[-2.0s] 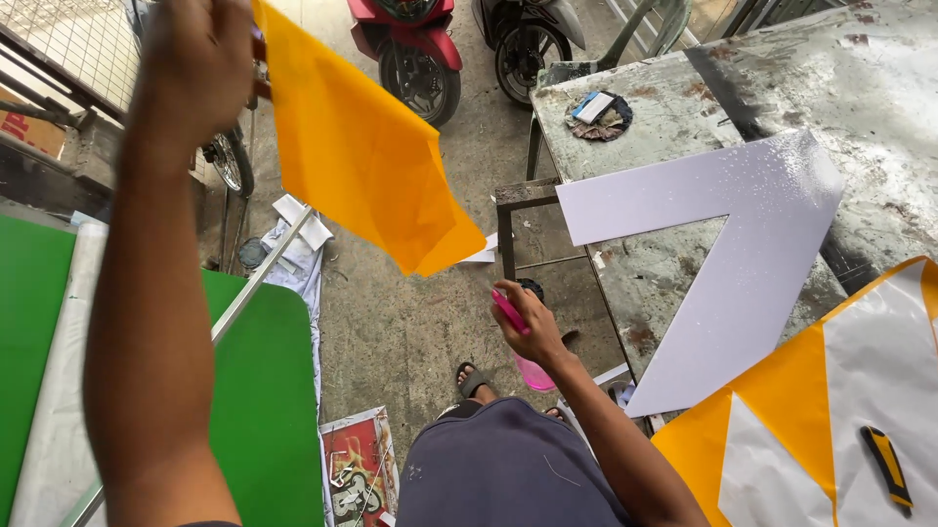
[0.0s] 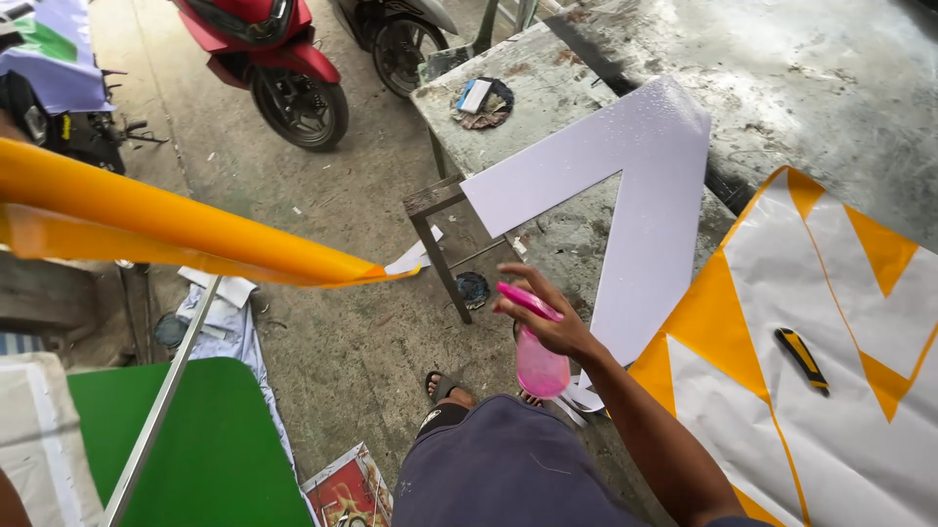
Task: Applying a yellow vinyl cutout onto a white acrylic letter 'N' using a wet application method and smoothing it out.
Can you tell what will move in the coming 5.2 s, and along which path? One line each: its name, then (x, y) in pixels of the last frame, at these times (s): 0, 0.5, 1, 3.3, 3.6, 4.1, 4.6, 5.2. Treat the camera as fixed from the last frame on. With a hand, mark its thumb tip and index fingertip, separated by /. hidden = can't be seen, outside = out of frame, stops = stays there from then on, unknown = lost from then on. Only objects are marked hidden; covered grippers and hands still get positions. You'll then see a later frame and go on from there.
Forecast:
yellow vinyl letter cutout: hidden (166, 304) (286, 329) outside (420, 53) (463, 48) (485, 79) (582, 28)
pink spray bottle: (539, 351) (496, 365) (441, 344) (829, 498) stops
right hand: (500, 308)/(494, 272) (435, 334)/(425, 315) (380, 332)/(365, 289) (623, 51)/(629, 64) (701, 4)/(715, 28) (712, 146)/(715, 164) (680, 191)/(680, 197) (694, 199)/(689, 213)

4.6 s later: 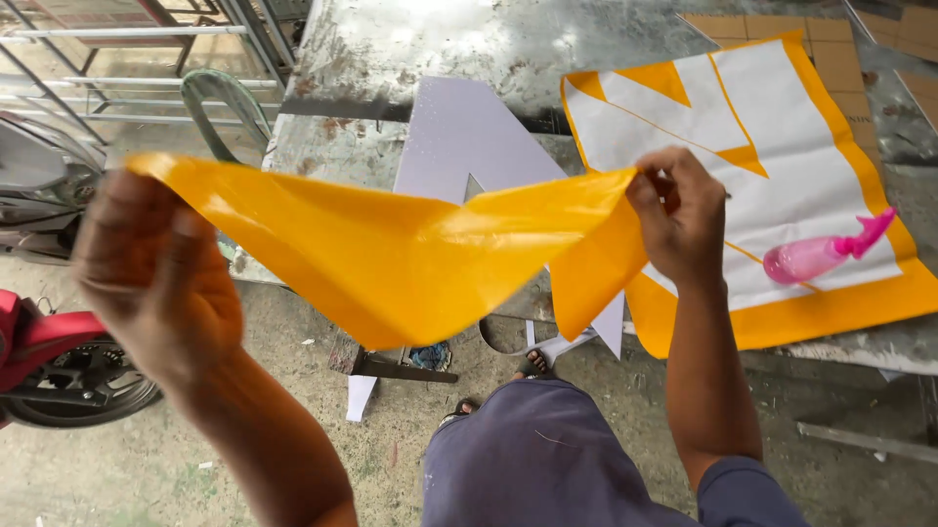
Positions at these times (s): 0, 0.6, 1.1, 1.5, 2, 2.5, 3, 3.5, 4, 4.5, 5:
yellow vinyl letter cutout: (425, 242) (439, 122) (472, 163) (478, 154) (482, 172) (480, 167) (476, 167) (481, 165) (468, 162) (465, 164) (455, 163)
left hand: (186, 222)/(143, 182) (133, 58)/(131, 67) (382, 69)/(371, 65) (425, 94)/(414, 92) (394, 175)/(382, 177) (413, 243)/(398, 249) (435, 276)/(437, 298) (411, 287)/(397, 292) (387, 287)/(383, 296) (383, 300)/(385, 305) (375, 300)/(384, 307)
right hand: (636, 177)/(636, 180) (623, 167)/(629, 179) (556, 160)/(558, 168) (547, 169)/(552, 178) (552, 174)/(560, 181) (551, 174)/(561, 181) (587, 233)/(598, 223) (608, 234)/(617, 209) (555, 195)/(572, 181) (446, 93)/(449, 82) (444, 78)/(448, 80)

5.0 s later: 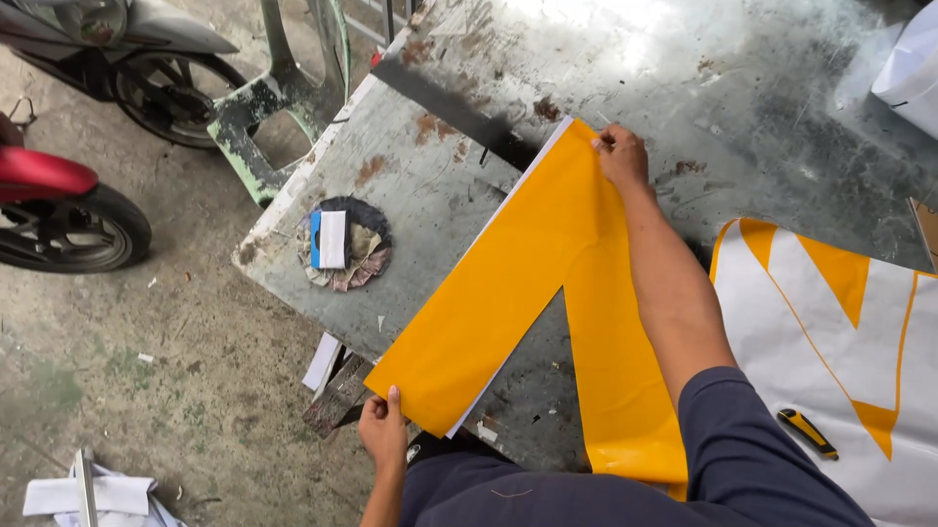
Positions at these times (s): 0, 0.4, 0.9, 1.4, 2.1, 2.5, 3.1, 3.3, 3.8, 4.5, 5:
left hand: (392, 389)/(398, 399) (394, 383)/(399, 396) (397, 381)/(400, 395) (403, 384)/(398, 394) (401, 387)/(395, 393) (399, 387)/(394, 390) (399, 388)/(398, 390) (401, 388)/(400, 391) (401, 388)/(401, 392) (438, 406)/(421, 406) (450, 419)/(435, 416)
right hand: (594, 140)/(597, 143) (592, 133)/(595, 135) (592, 126)/(595, 130) (590, 129)/(592, 126) (588, 119)/(594, 124) (588, 119)/(594, 124) (591, 120)/(596, 124) (592, 119)/(596, 123) (595, 119)/(599, 125) (468, 304)/(461, 295) (457, 394)/(443, 382)

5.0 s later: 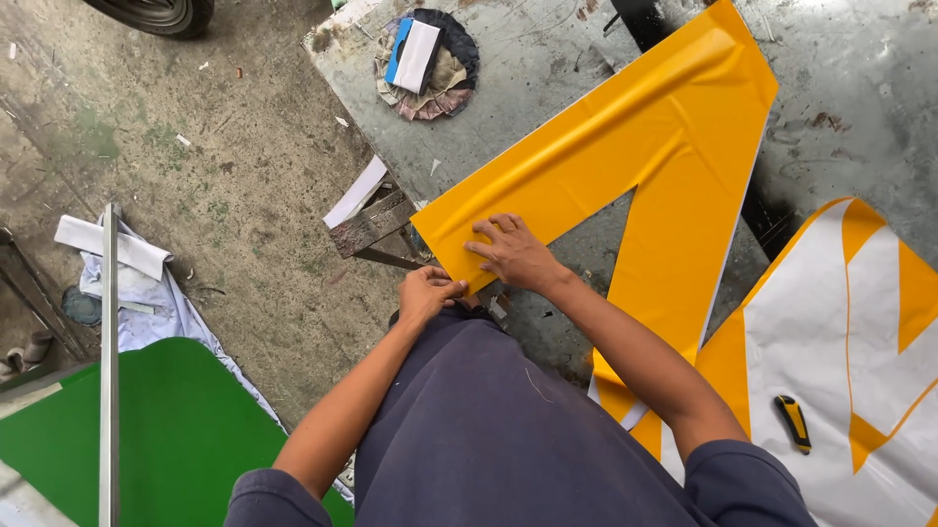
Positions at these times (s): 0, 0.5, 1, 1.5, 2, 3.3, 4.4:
yellow vinyl letter cutout: (638, 173) (645, 168) (649, 178) (653, 162) stops
left hand: (465, 284)/(450, 278) (456, 260)/(439, 236) (534, 202)/(542, 178) (566, 185)/(569, 136) (510, 221)/(496, 182) (496, 230)/(500, 180) (579, 167)/(595, 159)
right hand: (480, 265)/(471, 248) (524, 237)/(529, 215) (612, 161)/(620, 142) (604, 144)/(608, 118) (744, 74)/(768, 60) (769, 77)/(775, 85) (781, 77)/(779, 87)

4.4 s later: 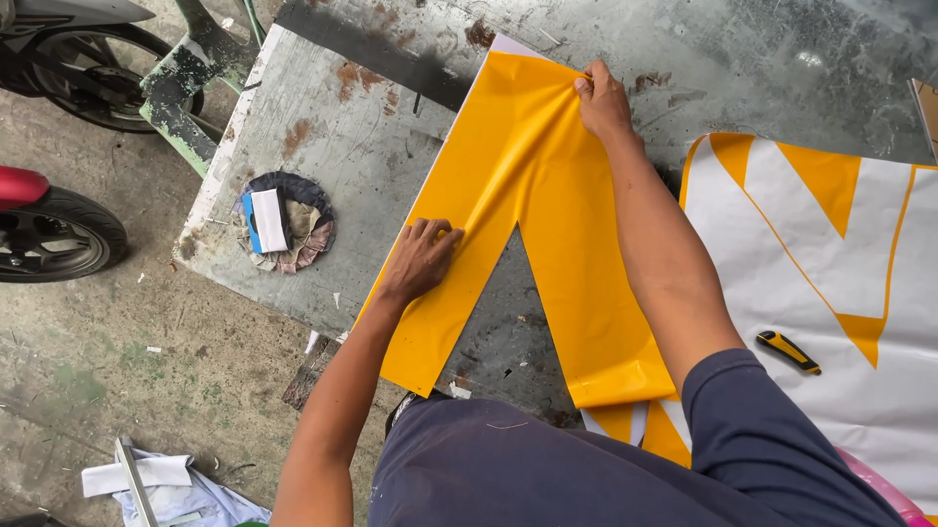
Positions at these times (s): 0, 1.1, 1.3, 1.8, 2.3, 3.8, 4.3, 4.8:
left hand: (452, 244)/(462, 229) (461, 265)/(478, 237) (460, 273)/(475, 242) (452, 293)/(476, 240) (453, 272)/(440, 231) (370, 368)/(353, 366) (450, 261)/(444, 239) (387, 348)/(386, 316)
right hand: (582, 75)/(587, 82) (575, 81)/(585, 82) (563, 111)/(586, 85) (571, 121)/(591, 73) (565, 105)/(583, 83) (546, 85)/(549, 82) stops

